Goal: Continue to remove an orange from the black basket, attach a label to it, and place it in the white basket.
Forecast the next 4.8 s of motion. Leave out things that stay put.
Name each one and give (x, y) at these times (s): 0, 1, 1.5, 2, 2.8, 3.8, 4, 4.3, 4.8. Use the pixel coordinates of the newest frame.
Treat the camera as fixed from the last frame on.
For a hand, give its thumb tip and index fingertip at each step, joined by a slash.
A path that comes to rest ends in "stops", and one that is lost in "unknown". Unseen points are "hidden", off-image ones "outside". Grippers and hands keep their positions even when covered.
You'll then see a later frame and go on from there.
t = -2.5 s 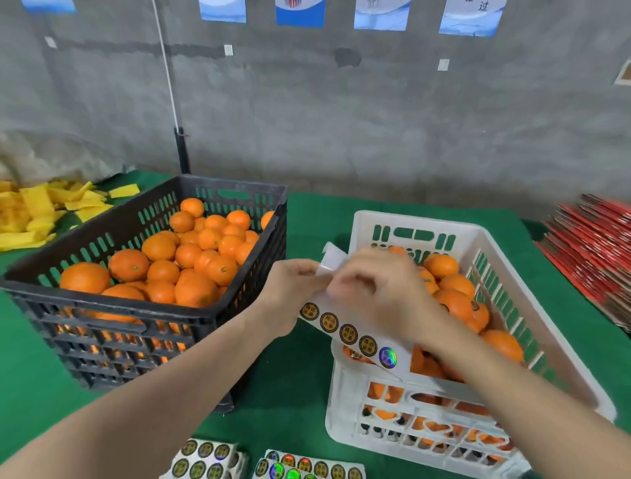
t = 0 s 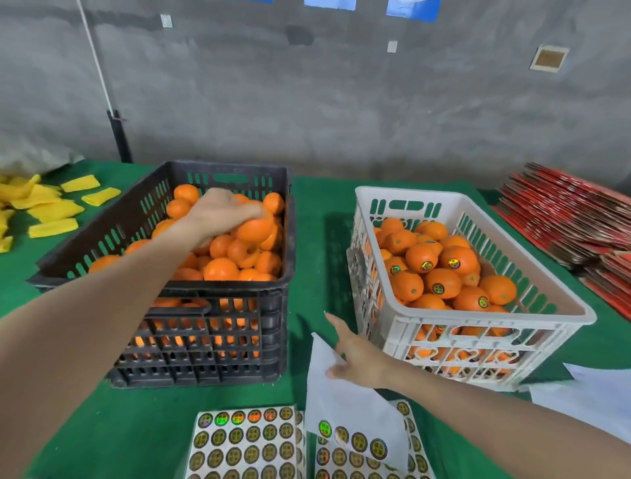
nearly empty white sticker sheet: (353, 410) (336, 423) (336, 423) (336, 423) (336, 423) (350, 454) (330, 426) (367, 363) (407, 296)
orange: (255, 227) (364, 258) (396, 255) (433, 221) (412, 224) stops
orange: hidden hidden hidden hidden hidden (290, 200) (343, 281) (366, 302) (369, 278)
round holographic sticker: hidden (386, 254) (406, 258) (436, 221) hidden hidden hidden hidden hidden
round holographic sticker: (324, 429) hidden hidden hidden hidden outside (302, 440) (336, 375) (389, 313)
round holographic sticker: (342, 435) hidden hidden hidden hidden outside (318, 448) (351, 385) (412, 314)
round holographic sticker: (359, 441) hidden hidden hidden hidden outside (335, 456) (365, 396) (435, 317)
round holographic sticker: (379, 448) hidden hidden hidden hidden outside (351, 465) (380, 409) (459, 319)
left hand: (266, 207)/(252, 216) (384, 227)/(380, 237) (406, 231)/(409, 243) (411, 261)/(419, 274) (240, 237)/(245, 238) (308, 213)/(295, 204) (354, 301)/(349, 276) (384, 312)/(376, 301) (379, 264)/(374, 262)
right hand: (323, 373)/(324, 310) (389, 248)/(389, 254) (391, 272)/(391, 221) (424, 234)/(436, 208) (316, 230)/(306, 194) (339, 418)/(345, 400) (343, 371)/(344, 376) (368, 301)/(361, 299) (417, 248)/(411, 246)

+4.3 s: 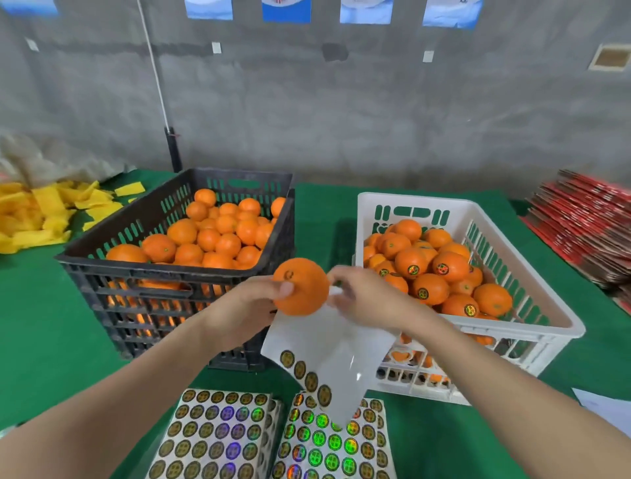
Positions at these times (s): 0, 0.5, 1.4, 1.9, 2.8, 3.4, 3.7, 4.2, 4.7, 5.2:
nearly empty white sticker sheet: (328, 356) (362, 291) (339, 283) (344, 276) (385, 344) (378, 262) (375, 243) (352, 242) (314, 254) (286, 278)
orange: (300, 286) (315, 269) (311, 258) (306, 281) (318, 288) (387, 199) (435, 217) (435, 225) (436, 232) (436, 232)
round holographic sticker: (287, 359) (331, 302) (333, 296) (354, 272) (331, 287) (397, 202) (436, 217) (439, 220) stops
round holographic sticker: (300, 369) (353, 304) (343, 296) (337, 291) (355, 333) (358, 268) (368, 262) (356, 252) (334, 263) (291, 288)
round holographic sticker: (312, 381) (373, 308) (363, 296) (357, 290) (376, 347) (369, 287) (381, 272) (369, 261) (347, 280) (321, 303)
round holographic sticker: (324, 395) (396, 312) (382, 299) (374, 292) (396, 364) (379, 303) (398, 279) (386, 263) (365, 285) (338, 310)
left hand: (300, 292)/(321, 290) (315, 253)/(329, 256) (305, 238)/(332, 254) (315, 294)/(326, 276) (318, 262)/(339, 282) (346, 217)/(354, 244) (357, 249)/(355, 229) (348, 239)/(345, 231) (320, 250)/(321, 247) (274, 270)/(290, 269)
right hand: (325, 293)/(320, 292) (371, 245)/(365, 242) (333, 291)/(334, 290) (356, 270)/(357, 271) (326, 283)/(331, 276) (372, 207)/(390, 168) (425, 218)/(436, 209) (400, 188)/(395, 185) (336, 261)/(337, 260) (291, 280)/(293, 281)

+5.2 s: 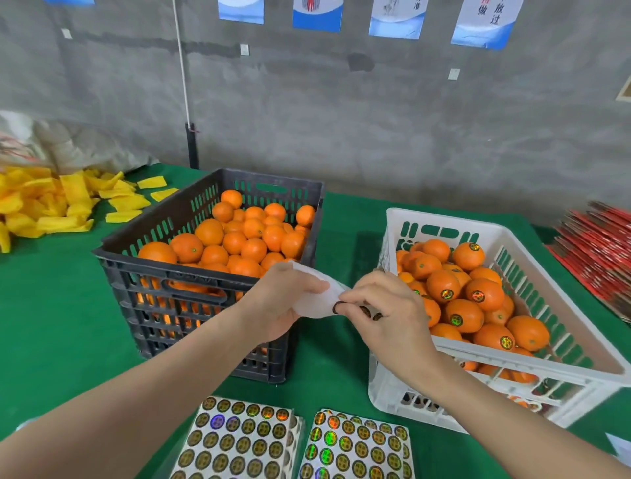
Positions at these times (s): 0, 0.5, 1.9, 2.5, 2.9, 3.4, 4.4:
nearly empty white sticker sheet: (323, 293) (328, 309) (330, 424) stops
orange: (158, 255) (158, 255) (304, 254) (357, 283) (369, 288) (410, 279) (473, 260)
round holographic sticker: (339, 308) (326, 219) hidden (380, 287) (387, 285) (428, 283) hidden
round holographic sticker: (357, 322) (327, 349) (316, 455) stops
round holographic sticker: (375, 332) (345, 363) (330, 467) stops
left hand: (319, 287)/(334, 286) (298, 302)/(320, 284) (301, 237)/(313, 235) (361, 242)/(375, 287) (382, 255)/(391, 295) (416, 237)/(423, 277) (334, 355)/(348, 355)
right hand: (339, 300)/(342, 301) (317, 279)/(331, 216) (339, 343)/(346, 307) (375, 277)/(378, 283) (385, 280)/(388, 279) (396, 301)/(407, 245) (373, 312)/(363, 303)

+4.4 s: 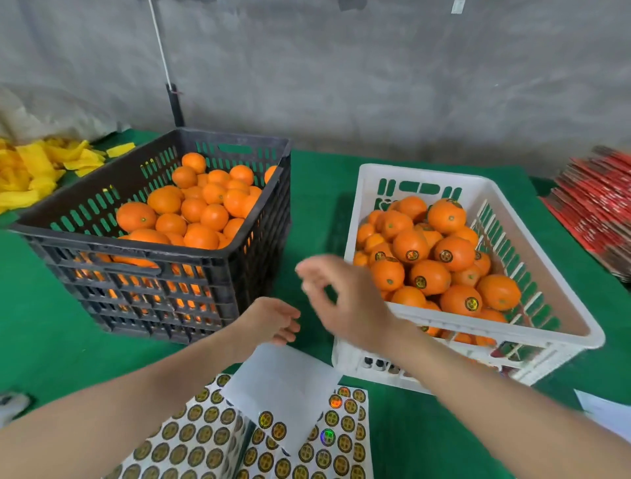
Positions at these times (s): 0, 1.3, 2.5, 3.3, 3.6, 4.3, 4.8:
nearly empty white sticker sheet: (281, 392) (286, 337) (260, 346) (293, 392) stops
orange: (146, 242) (146, 242) hidden (229, 214) (273, 237) (309, 256) (316, 262)
round holographic sticker: (265, 420) (285, 385) (240, 217) (291, 243) (297, 249) (321, 256) (327, 263)
round holographic sticker: (279, 431) hidden (241, 420) (292, 451) stops
left hand: (283, 324)/(297, 323) (263, 332)/(281, 343) (156, 237)/(158, 231) (225, 189)/(255, 203) (267, 206)/(310, 238) (299, 228)/(336, 245) (316, 230)/(343, 249)
right hand: (309, 280)/(300, 269) (289, 379)/(289, 371) (258, 283)/(256, 220) (305, 260)/(302, 243) (317, 239)/(308, 241) (329, 246)/(327, 251) (328, 253)/(333, 252)

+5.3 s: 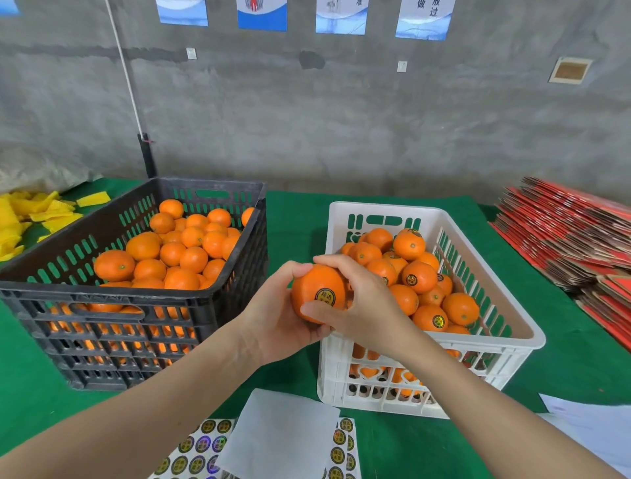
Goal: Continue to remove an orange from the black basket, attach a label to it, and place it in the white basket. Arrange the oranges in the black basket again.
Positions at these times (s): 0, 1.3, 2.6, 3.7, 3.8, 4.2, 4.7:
nearly empty white sticker sheet: (278, 437) (278, 437) (278, 437) (274, 433) (270, 411) (288, 318) (307, 315)
orange: (318, 293) hidden (345, 239) stops
orange: hidden hidden (206, 243) (235, 355) (237, 355) (236, 330) (250, 299)
round holographic sticker: (325, 297) hidden hidden (339, 241) stops
round holographic sticker: hidden hidden hidden (293, 462) (242, 440) (242, 368) (242, 349)
left hand: (318, 270)/(338, 284) (259, 228)/(269, 231) (178, 255)/(208, 233) (246, 352)/(245, 349) (245, 352)/(246, 348) (227, 325)/(255, 311) (241, 284)/(271, 286)
right hand: (298, 304)/(309, 253) (283, 212)/(281, 201) (212, 266)/(194, 228) (270, 382)/(277, 389) (267, 354)/(267, 364) (299, 272)/(309, 286) (270, 329)/(272, 322)

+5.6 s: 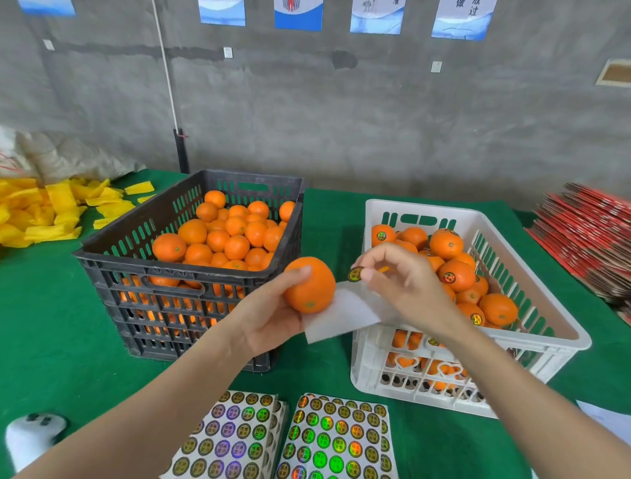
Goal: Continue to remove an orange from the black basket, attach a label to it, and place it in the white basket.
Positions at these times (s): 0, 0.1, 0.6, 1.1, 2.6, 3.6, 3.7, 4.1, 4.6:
nearly empty white sticker sheet: (347, 310) (364, 322) (377, 360) (360, 364) (379, 356) (424, 303) (415, 325) (364, 413) (470, 462)
orange: (309, 284) (314, 297) (332, 306) (341, 293) (359, 296) (490, 276) stops
round holographic sticker: (356, 274) (357, 283) (343, 279) (357, 277) (368, 297) hidden hidden hidden hidden
full sheet of holographic stickers: (332, 441) (332, 441) (332, 441) (332, 441) (332, 441) (332, 441) (332, 441) (332, 441) (346, 457)
left hand: (314, 270)/(325, 273) (328, 294)/(339, 291) (304, 249)/(357, 289) (342, 258)/(359, 290) (354, 247)/(386, 292) (403, 291)/(422, 253) (391, 300)/(413, 249) (314, 407)/(311, 384) (330, 401)/(333, 364)
right hand: (358, 271)/(359, 273) (360, 276)/(361, 278) (328, 319)/(342, 277) (356, 270)/(358, 274) (351, 320)/(346, 262) (409, 276)/(398, 266) (401, 296)/(389, 279) (363, 371)/(364, 362) (474, 428)/(490, 435)

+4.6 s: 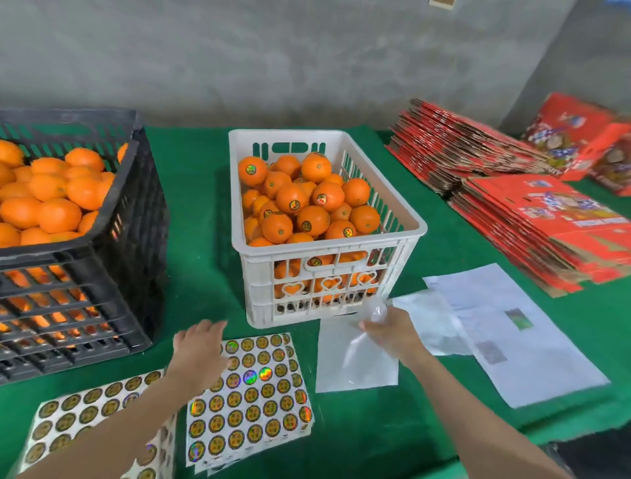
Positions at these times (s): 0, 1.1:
nearly empty white sticker sheet: (355, 351) (383, 352)
full sheet of holographic stickers: (246, 395) (205, 398)
left hand: (229, 350)/(225, 314) (231, 330)/(228, 340)
right hand: (357, 323)/(369, 323) (241, 336)/(239, 327)

